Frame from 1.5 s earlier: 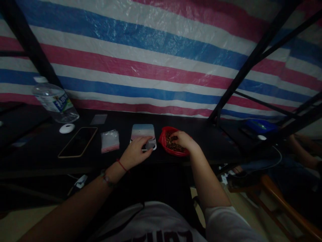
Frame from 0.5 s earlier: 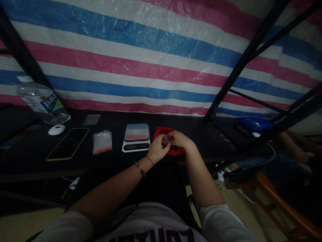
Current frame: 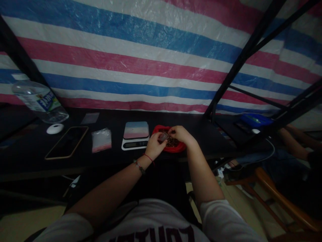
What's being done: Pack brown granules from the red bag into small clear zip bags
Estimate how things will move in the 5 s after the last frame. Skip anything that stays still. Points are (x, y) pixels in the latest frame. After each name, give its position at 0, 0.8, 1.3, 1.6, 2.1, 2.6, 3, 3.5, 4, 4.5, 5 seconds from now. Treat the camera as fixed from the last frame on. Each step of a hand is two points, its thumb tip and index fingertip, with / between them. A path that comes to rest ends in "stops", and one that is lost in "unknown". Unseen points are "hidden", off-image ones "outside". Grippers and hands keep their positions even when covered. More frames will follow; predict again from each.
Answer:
right hand: (171, 135)/(168, 134) (165, 130)/(163, 131) (166, 129)/(162, 131) (171, 127)/(165, 128) (168, 141)/(164, 136) (168, 138)/(166, 138) (172, 136)/(167, 134) (168, 133)/(164, 131) (166, 135)/(163, 132) (167, 132)/(163, 132) (170, 137)/(166, 134)

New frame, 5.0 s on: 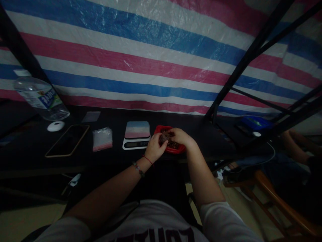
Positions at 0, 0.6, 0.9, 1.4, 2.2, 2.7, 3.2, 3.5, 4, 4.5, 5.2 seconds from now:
right hand: (172, 138)/(167, 135) (172, 138)/(167, 137) (173, 134)/(169, 132) (168, 137)/(164, 135) (171, 134)/(166, 133) (169, 136)/(166, 136) (172, 131)/(169, 131) (170, 140)/(167, 139) (172, 139)/(168, 138) stops

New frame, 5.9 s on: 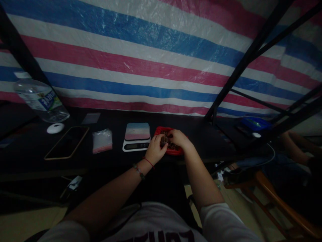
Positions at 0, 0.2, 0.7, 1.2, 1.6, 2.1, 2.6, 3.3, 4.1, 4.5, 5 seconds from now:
small clear measuring cup: (164, 140) (164, 140) (164, 140) (164, 140) (165, 139) (138, 127) (137, 130) stops
left hand: (166, 144)/(165, 136) (166, 144)/(165, 136) (166, 144)/(164, 135) (166, 144)/(165, 135) (166, 145)/(165, 136) (142, 130)/(141, 123) (128, 129)/(124, 120) (114, 147)/(114, 143) (116, 142)/(117, 137) (134, 135)/(132, 123) (123, 133)/(119, 125)
right hand: (170, 139)/(168, 137) (170, 139)/(168, 137) (171, 136)/(168, 136) (170, 137)/(167, 138) (169, 135)/(167, 136) (174, 132)/(173, 134) (172, 135)/(170, 135) (166, 142)/(163, 137) unknown

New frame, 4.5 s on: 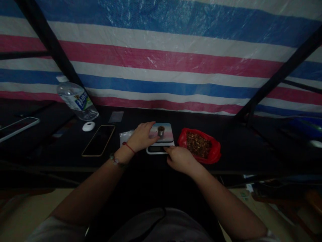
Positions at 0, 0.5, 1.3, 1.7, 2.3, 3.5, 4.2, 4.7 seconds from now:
small clear measuring cup: (161, 131) (161, 131) (161, 131) (161, 131) (161, 131) (161, 131) (152, 124) (137, 141)
stack of clear zip bags: (126, 138) (127, 137) (128, 137) (127, 139) (129, 143) (124, 145) (121, 138) (121, 138)
left hand: (158, 137)/(156, 123) (147, 134)/(142, 125) (134, 148)/(132, 152) (136, 148)/(130, 154) (130, 148)/(129, 143) (132, 148)/(131, 148) (157, 127)/(154, 118) (144, 143)/(140, 132)
right hand: (169, 157)/(164, 150) (165, 158)/(163, 149) (173, 148)/(170, 149) (179, 145)/(172, 140) (177, 144)/(172, 142) (175, 145)/(170, 142) (172, 152)/(174, 147) (179, 154)/(178, 148)

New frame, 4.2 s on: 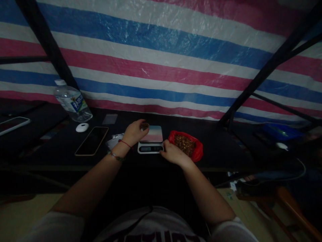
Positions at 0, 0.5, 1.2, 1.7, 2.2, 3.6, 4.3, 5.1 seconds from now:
small clear measuring cup: (144, 126) (130, 142) (128, 142) (128, 143) (128, 143) (154, 132) stops
stack of clear zip bags: (115, 141) (115, 141) (115, 141) (115, 141) (115, 141) (123, 141) (122, 140) (123, 139)
left hand: (148, 130)/(146, 122) (135, 143)/(133, 134) (133, 144)/(132, 135) (134, 145)/(133, 137) (134, 145)/(132, 136) (129, 151)/(124, 152) (131, 147)/(127, 150) (129, 146)/(125, 149)
right hand: (161, 152)/(163, 148) (167, 154)/(166, 149) (162, 156)/(159, 149) (161, 155)/(159, 151) (160, 154)/(160, 149) (173, 143)/(172, 140) (168, 147)/(168, 143) (167, 147)/(166, 146)

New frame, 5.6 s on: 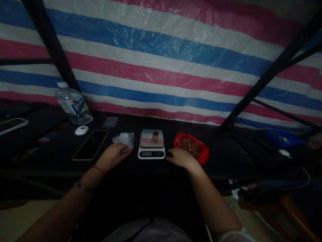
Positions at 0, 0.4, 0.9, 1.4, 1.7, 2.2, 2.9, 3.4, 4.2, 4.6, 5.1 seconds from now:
small clear measuring cup: (155, 136) (155, 136) (155, 136) (154, 134) (154, 136) (153, 130) (193, 142) (197, 144) (153, 127) (152, 136) (155, 133)
left hand: (130, 153)/(129, 151) (130, 150)/(129, 145) (153, 141)/(151, 129) (156, 139)/(159, 130) (155, 140)/(158, 133) (154, 134)/(157, 125) (148, 124)/(150, 120) (148, 124)/(149, 121) (148, 124)/(151, 123) (148, 125)/(151, 125) (148, 125)/(152, 126)
right hand: (167, 159)/(168, 154) (165, 153)/(166, 148) (163, 122)/(162, 118) (164, 125)/(163, 122) (160, 126)/(157, 125) (153, 133)/(155, 125) (190, 143)/(191, 138) (194, 146)/(195, 140) (153, 131)/(154, 124) (151, 137)/(152, 127) (153, 135)/(153, 126)

